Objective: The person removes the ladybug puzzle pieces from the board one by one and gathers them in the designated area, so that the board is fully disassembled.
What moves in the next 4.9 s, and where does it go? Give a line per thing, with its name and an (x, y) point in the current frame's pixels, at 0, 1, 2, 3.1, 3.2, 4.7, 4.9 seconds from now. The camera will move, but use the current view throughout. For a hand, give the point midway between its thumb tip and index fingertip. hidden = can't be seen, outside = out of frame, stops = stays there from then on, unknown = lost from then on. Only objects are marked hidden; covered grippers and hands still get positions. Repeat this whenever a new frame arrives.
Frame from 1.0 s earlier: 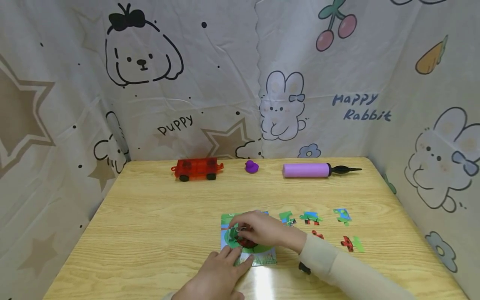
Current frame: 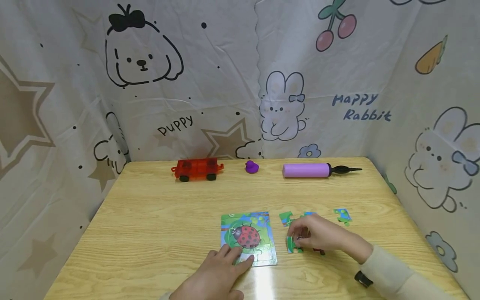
light green corner puzzle piece: (265, 255) (265, 255) (264, 250) (265, 249) (266, 248) (370, 282) (369, 282)
right hand: (290, 238) (285, 239) (259, 249) (261, 246) (263, 245) (361, 275) (360, 276)

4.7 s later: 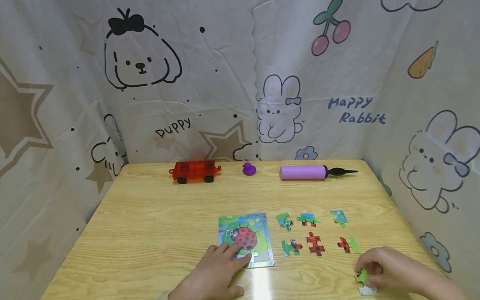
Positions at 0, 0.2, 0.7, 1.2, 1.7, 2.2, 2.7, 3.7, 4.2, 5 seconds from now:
green grass edge puzzle piece: hidden hidden hidden hidden hidden (247, 258) (247, 256) (252, 250) (286, 242) (321, 275)
left hand: (249, 272) (249, 272) (249, 271) (246, 270) (240, 249) (231, 239) (230, 237) unknown
right hand: (357, 276) (356, 276) (358, 274) (330, 262) (299, 253) (265, 243) (246, 250) (250, 252) (281, 241) (315, 268)

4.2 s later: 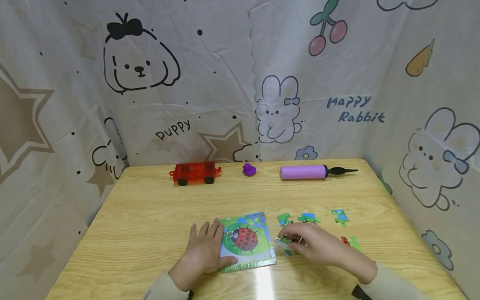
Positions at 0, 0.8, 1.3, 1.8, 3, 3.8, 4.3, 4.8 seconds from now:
green grass edge puzzle piece: (286, 242) (321, 275) (321, 274) (321, 279) hidden hidden hidden hidden
right hand: (281, 241) (316, 268) (319, 270) (312, 265) (237, 245) (230, 255) (229, 251) (235, 250)

